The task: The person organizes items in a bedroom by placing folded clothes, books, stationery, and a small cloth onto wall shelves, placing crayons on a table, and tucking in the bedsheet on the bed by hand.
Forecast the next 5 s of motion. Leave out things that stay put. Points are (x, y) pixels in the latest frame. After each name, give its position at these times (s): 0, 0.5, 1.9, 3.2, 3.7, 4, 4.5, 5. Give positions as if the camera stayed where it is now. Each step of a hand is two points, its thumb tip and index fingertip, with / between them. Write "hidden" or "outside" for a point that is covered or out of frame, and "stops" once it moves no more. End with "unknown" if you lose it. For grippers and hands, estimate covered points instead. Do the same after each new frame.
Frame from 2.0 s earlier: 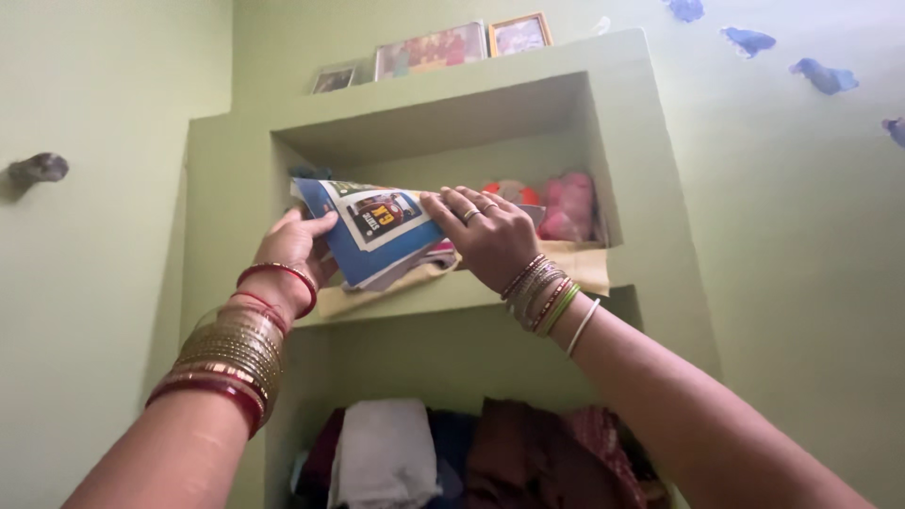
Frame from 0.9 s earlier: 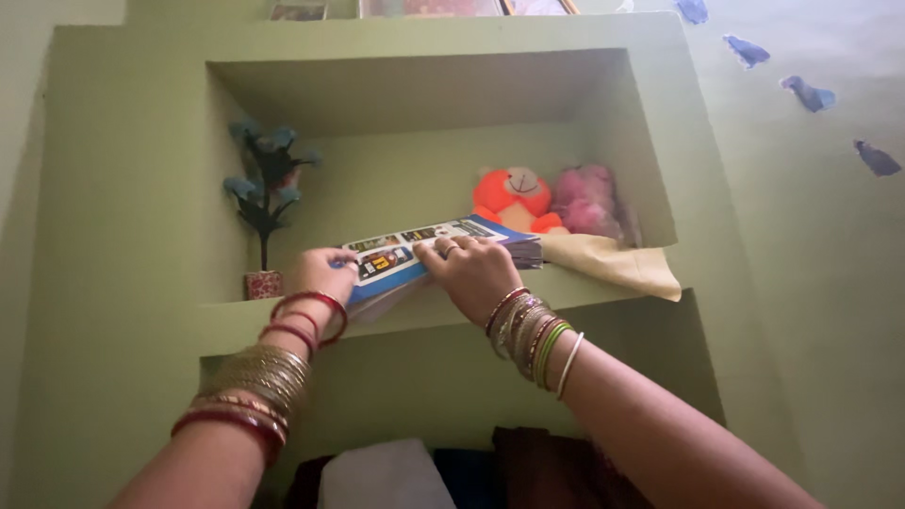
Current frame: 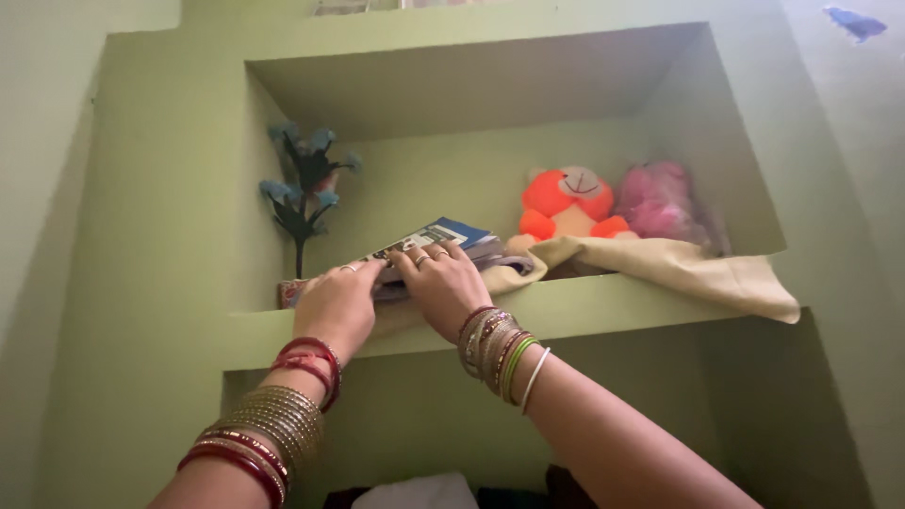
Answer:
stack of notebooks with blue cover: (417, 257) (410, 272) (403, 278) hidden hidden hidden hidden hidden
left hand: (364, 279)/(382, 263) (349, 283)/(358, 255) (401, 347)/(387, 305) outside unknown
right hand: (419, 279)/(397, 249) (412, 274)/(411, 259) (431, 384)/(426, 324) unknown

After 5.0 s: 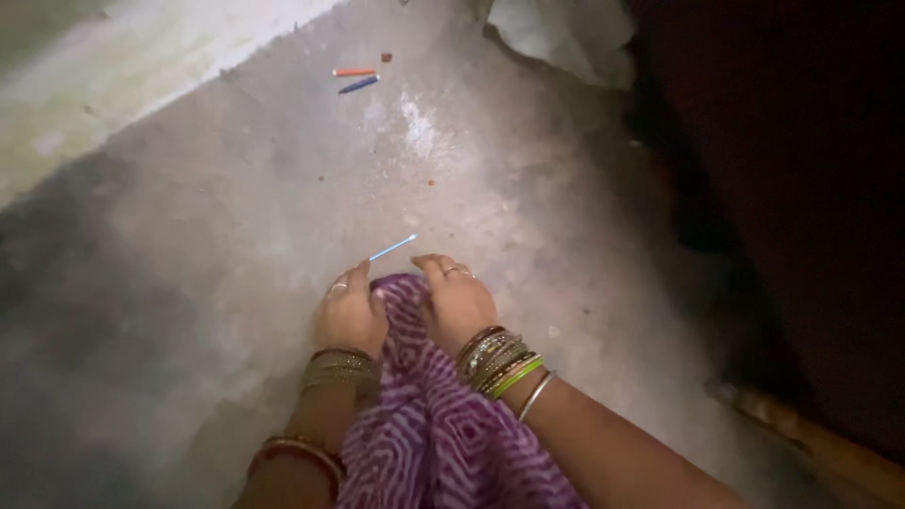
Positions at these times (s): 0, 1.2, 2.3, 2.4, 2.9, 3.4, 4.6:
light blue pencil: (392, 247) (385, 227) (344, 120) (344, 120) (325, 123) (285, 72) hidden
orange and dark blue crayons: (356, 78) (356, 78) (364, 88) (366, 85) (352, 83) (282, 37) hidden
left hand: (379, 291)/(364, 259) (374, 227)/(365, 210) (342, 101)/(348, 97) (343, 101)/(347, 96) (317, 94)/(327, 95) (267, 30)/(301, 40) unknown
right hand: (433, 300)/(417, 262) (408, 229)/(409, 222) (387, 89)/(385, 84) (390, 87)/(389, 79) (383, 107)/(379, 92) (296, 67)/(302, 53) unknown

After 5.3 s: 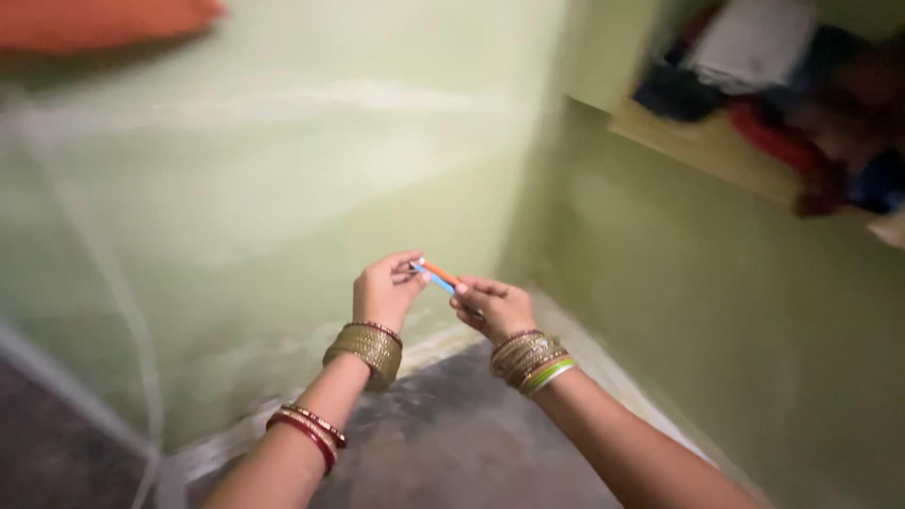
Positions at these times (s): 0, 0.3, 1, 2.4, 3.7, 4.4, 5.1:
light blue pencil: (440, 283) (125, 420) outside hidden hidden hidden hidden
orange and dark blue crayons: (443, 276) (142, 392) outside hidden hidden hidden hidden
left hand: (427, 276)/(419, 255) (103, 404)/(76, 373) outside unknown
right hand: (463, 286)/(460, 282) (180, 394)/(182, 381) outside unknown

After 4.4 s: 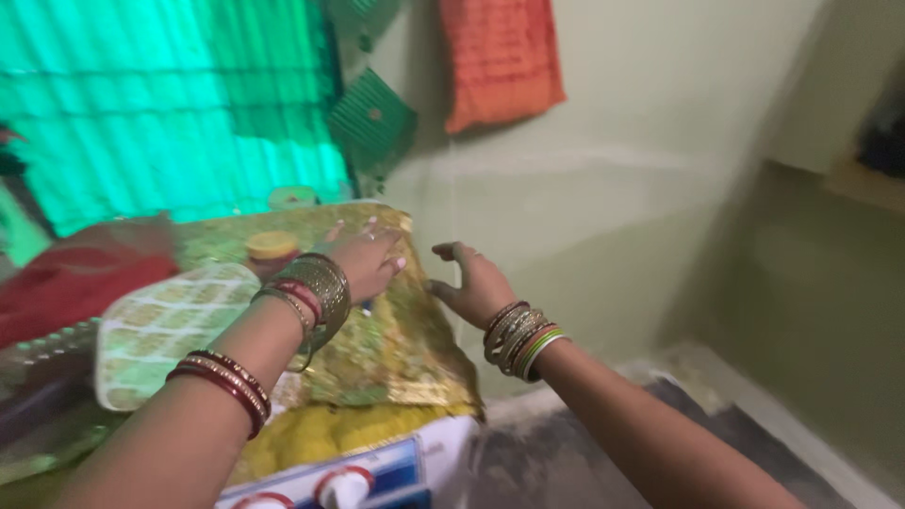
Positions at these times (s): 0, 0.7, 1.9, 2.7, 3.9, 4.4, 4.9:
left hand: (399, 262)/(396, 232) outside/(764, 478) outside outside outside outside unknown
right hand: (431, 288)/(440, 250) outside/(773, 506) outside outside outside outside unknown

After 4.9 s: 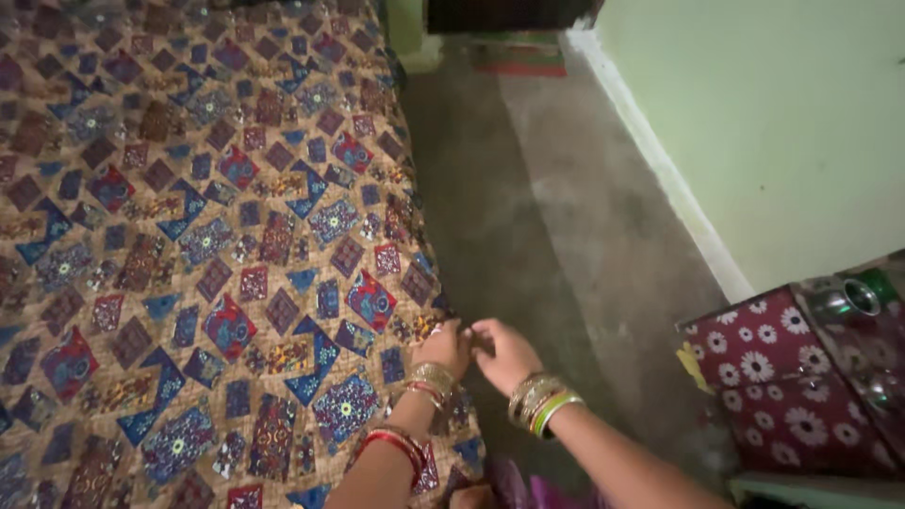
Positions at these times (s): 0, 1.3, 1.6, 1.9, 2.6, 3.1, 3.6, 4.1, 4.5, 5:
brown patterned bedsheet: (212, 269) (212, 269) (212, 269) (212, 269) (212, 269) (328, 194) (334, 182) (352, 153) (349, 166) (336, 162)
left hand: (467, 333)/(454, 320) (463, 193)/(447, 197) (440, 170)/(420, 179) (425, 141)/(403, 146) (425, 159)/(413, 173) (424, 230)/(431, 248) (430, 246)/(434, 246) (435, 174)/(435, 178) (437, 195)/(430, 201) (418, 178)/(412, 182)
right hand: (476, 351)/(478, 329) (489, 184)/(482, 171) (464, 160)/(457, 148) (445, 124)/(437, 115) (432, 112)/(417, 110) (419, 135)/(395, 139) (418, 148)/(395, 153) (440, 157)/(414, 162) (424, 155)/(418, 160) (423, 152)/(412, 154)

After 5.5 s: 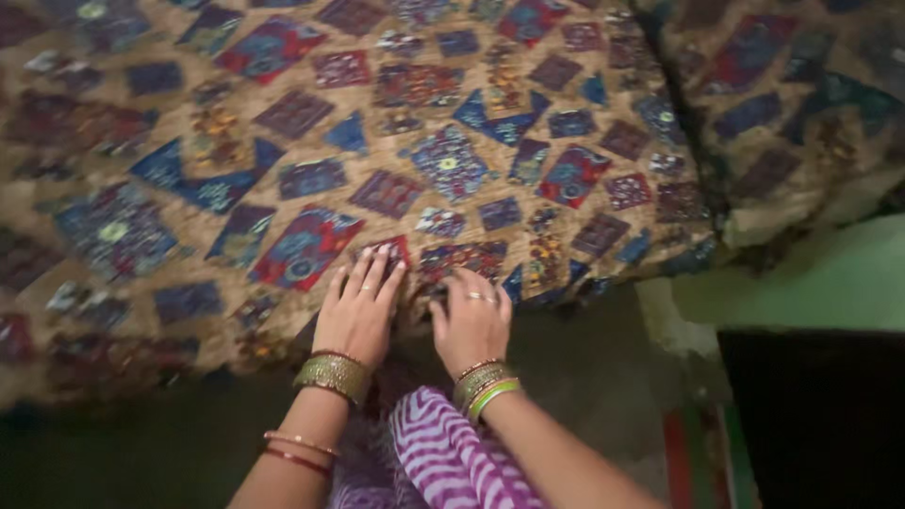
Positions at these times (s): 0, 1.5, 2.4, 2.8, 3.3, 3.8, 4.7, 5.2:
brown patterned bedsheet: (339, 177) (447, 172) (495, 159) (489, 112) outside stops
brown patterned pillow: (792, 106) (792, 106) (792, 106) (792, 106) (792, 106) (845, 27) (800, 39) (788, 30)
left hand: (385, 301)/(397, 260) (622, 278)/(626, 231) (729, 276)/(733, 228) (730, 242)/(727, 211) (809, 96)/(795, 74) outside outside outside
right hand: (435, 305)/(448, 278) (616, 309)/(613, 319) (729, 288)/(726, 304) (776, 263)/(779, 274) outside outside outside outside

